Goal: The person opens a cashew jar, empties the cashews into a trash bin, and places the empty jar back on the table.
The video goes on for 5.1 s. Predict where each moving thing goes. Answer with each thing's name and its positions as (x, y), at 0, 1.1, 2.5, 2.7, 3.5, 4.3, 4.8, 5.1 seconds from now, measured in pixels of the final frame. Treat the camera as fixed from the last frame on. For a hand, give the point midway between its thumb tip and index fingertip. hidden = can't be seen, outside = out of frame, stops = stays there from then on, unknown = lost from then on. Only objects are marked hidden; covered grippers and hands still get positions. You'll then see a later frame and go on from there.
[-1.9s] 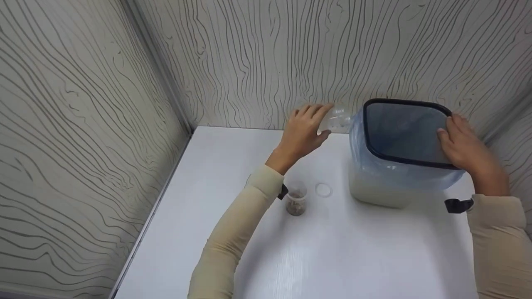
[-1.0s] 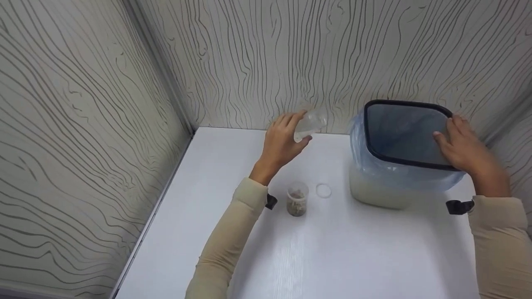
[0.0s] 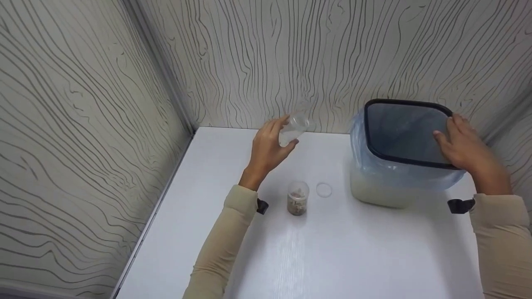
empty clear plastic jar: (293, 130) (280, 142) (272, 153) (270, 156) (269, 160) (267, 165) (267, 167) (267, 169)
left hand: (299, 135) (286, 147) (279, 161) (278, 163) (277, 167) (276, 171) (276, 173) (275, 176)

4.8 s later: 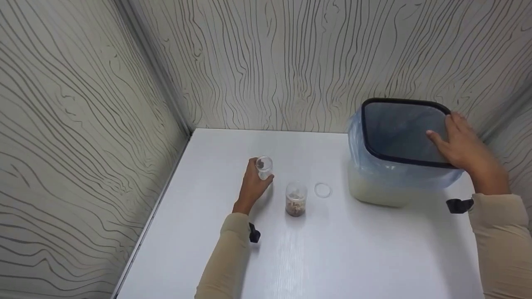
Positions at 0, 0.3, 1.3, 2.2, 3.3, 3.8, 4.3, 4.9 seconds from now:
left hand: (274, 174) (274, 177) (273, 180) (272, 181) (268, 182) stops

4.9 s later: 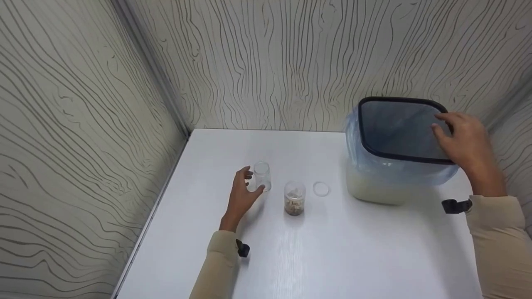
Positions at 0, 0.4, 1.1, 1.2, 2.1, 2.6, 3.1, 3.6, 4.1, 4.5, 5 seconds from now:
left hand: (263, 183) (263, 184) (271, 185) (272, 185) (279, 185) (283, 186) (286, 188) (289, 190) (292, 193) (295, 196) (297, 199)
right hand: (441, 129) (436, 130) (422, 133) (419, 134) (394, 144) (378, 148) (365, 154) (354, 157) (339, 165) (326, 174) (314, 186)

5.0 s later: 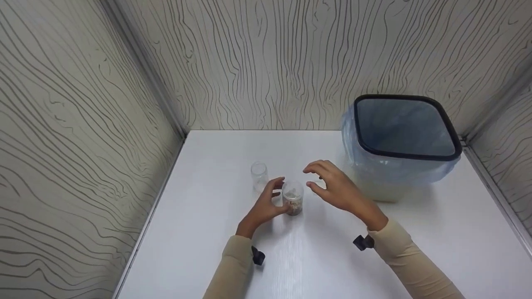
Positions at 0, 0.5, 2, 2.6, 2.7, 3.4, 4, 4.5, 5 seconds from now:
left hand: (295, 199) (297, 200) (303, 203) (303, 203) (303, 203) (305, 202) (306, 199) stops
right hand: (312, 185) (305, 195) (298, 197) (298, 198) (298, 198) (300, 196) (303, 194) stops

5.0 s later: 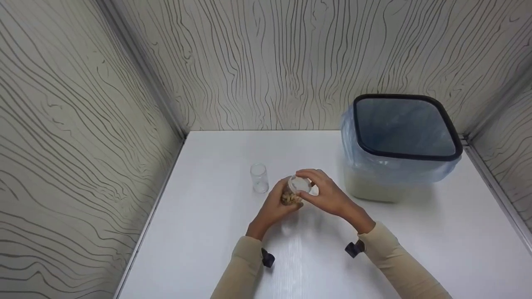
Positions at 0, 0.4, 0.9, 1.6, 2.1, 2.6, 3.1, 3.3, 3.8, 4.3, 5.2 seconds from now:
right hand: (303, 192) (304, 187) (307, 180) (308, 181) (308, 184) (308, 185) (307, 187) (308, 188) (309, 188) (307, 185) (314, 179)

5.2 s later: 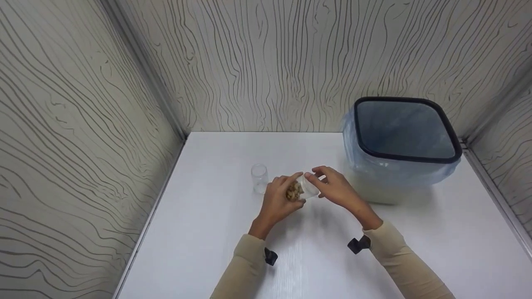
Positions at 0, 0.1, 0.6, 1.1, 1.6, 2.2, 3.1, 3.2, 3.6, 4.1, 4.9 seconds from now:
right hand: (314, 181) (313, 183) (312, 187) (311, 189) (311, 192) (311, 189) (317, 180) (316, 182) (314, 187) (313, 188) (313, 191)

